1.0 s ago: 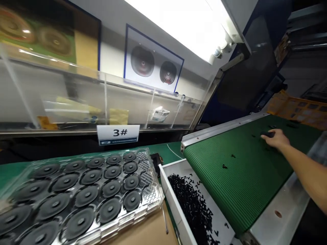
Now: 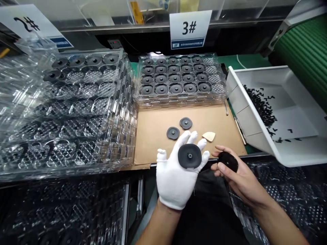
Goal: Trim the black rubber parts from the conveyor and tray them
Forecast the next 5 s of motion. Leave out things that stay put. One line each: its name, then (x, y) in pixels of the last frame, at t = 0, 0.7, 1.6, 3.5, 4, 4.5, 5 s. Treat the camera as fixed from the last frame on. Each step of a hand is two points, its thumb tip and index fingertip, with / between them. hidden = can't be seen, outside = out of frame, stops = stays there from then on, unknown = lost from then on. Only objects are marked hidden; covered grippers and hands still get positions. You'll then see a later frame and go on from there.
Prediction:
black rubber disc: (190, 156) (187, 155) (193, 155) hidden hidden (212, 145) (197, 98)
black rubber disc: (228, 162) (215, 164) (217, 164) (216, 136) (216, 134) (216, 134) (219, 138)
left hand: (161, 146)/(185, 131) (161, 144)/(181, 132) (169, 141)/(194, 132) unknown
right hand: (219, 164)/(218, 147) (219, 155)/(210, 152) (222, 158)/(215, 155) (229, 134)/(220, 134) (228, 131)/(220, 133) (227, 133)/(219, 133) (231, 134)/(222, 134)

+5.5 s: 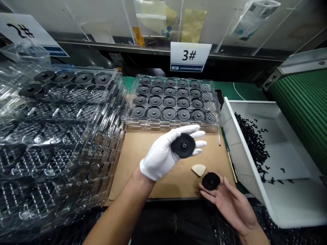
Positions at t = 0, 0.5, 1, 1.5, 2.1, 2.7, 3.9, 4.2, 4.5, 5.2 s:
black rubber disc: (183, 145) (172, 156) (166, 161) stops
black rubber disc: (211, 181) (212, 182) (207, 186) (181, 174) (175, 180) (177, 185) (190, 216) (193, 213) (183, 198) (182, 192)
cream wedge-shaped sponge: (198, 169) (198, 169) (198, 169) (198, 169) (204, 200) (194, 212) (197, 215) (204, 210) (203, 212) (186, 215)
left hand: (178, 129)/(196, 128) (173, 156)/(173, 152) (202, 202)/(194, 177) (174, 185)/(180, 184) (170, 192)/(176, 189) (171, 196)/(175, 190) (183, 206)/(192, 200) (181, 208)/(190, 199) (175, 200)/(180, 192) (179, 204)/(179, 193)
right hand: (223, 176)/(212, 174) (233, 184)/(215, 175) (220, 191)/(212, 181) (194, 191)/(190, 179) (200, 206)/(208, 195) (197, 213)/(191, 207) (204, 215)/(193, 213) (212, 211)/(200, 209) (204, 215)/(200, 209) (185, 220)/(181, 211)

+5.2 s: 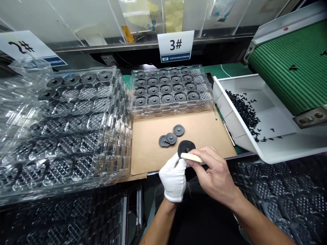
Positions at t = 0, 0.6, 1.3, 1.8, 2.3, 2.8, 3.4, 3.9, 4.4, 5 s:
black rubber disc: (186, 149) (184, 148) (192, 156) (191, 155) (189, 151) (190, 153) (193, 165) (187, 149) stops
cream wedge-shaped sponge: (191, 157) (197, 159) (203, 143) (201, 149) (207, 154) (201, 157) (197, 160) (202, 155) (197, 153) hidden
left hand: (186, 156)/(184, 151) (181, 155)/(182, 150) (187, 161)/(193, 159) (188, 160)/(192, 156) (185, 158)/(188, 154) (187, 159)/(191, 155) (191, 163)/(195, 159) (185, 155)/(186, 149) (186, 155)/(185, 150) (187, 154)/(188, 152)
right hand: (191, 161)/(187, 155) (198, 162)/(193, 155) (203, 147)/(198, 144) (204, 152)/(198, 148) (205, 159)/(203, 153) (201, 160)/(197, 156) (201, 159)/(191, 158) (202, 159)/(199, 153) (197, 156)/(194, 149) (204, 153)/(205, 136)

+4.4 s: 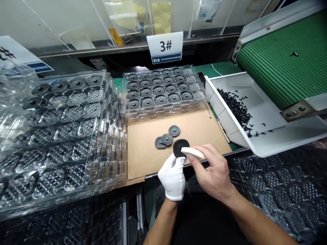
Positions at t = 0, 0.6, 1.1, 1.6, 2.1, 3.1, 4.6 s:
black rubber disc: (181, 148) (182, 148) (193, 150) (195, 150) (190, 149) (147, 79) (165, 144)
cream wedge-shaped sponge: (193, 152) hidden hidden hidden hidden (209, 145) (207, 144)
left hand: (182, 155)/(181, 151) (183, 154)/(184, 153) (195, 157)/(194, 153) (191, 165)/(192, 155) (201, 155)/(177, 138) (100, 72)/(154, 37) (152, 140)/(170, 132)
right hand: (192, 156)/(189, 149) (200, 152)/(200, 136) (195, 164)/(192, 140) (198, 165)/(195, 138) (201, 157)/(192, 139) (209, 157)/(209, 142) (204, 159)/(199, 153)

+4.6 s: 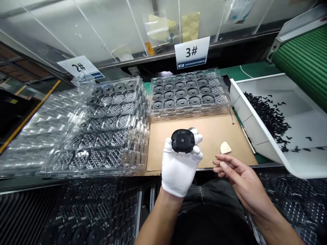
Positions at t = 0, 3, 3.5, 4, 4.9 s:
black rubber disc: (183, 141) outside hidden hidden hidden
left hand: (172, 136)/(189, 131) outside (105, 241)/(100, 236) outside/(99, 239) (179, 171)/(169, 159)

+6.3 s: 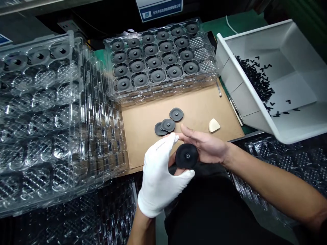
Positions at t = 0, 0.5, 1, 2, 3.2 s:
black rubber disc: (186, 156) (186, 154) (187, 157) (188, 164) (117, 244)
left hand: (185, 164)/(178, 137) (185, 164)/(177, 141) (187, 164)/(179, 147) (189, 170)/(182, 153) outside
right hand: (180, 126)/(161, 142) (181, 129)/(166, 146) (182, 131)/(168, 144) (182, 138)/(169, 152) (179, 186)/(177, 177)

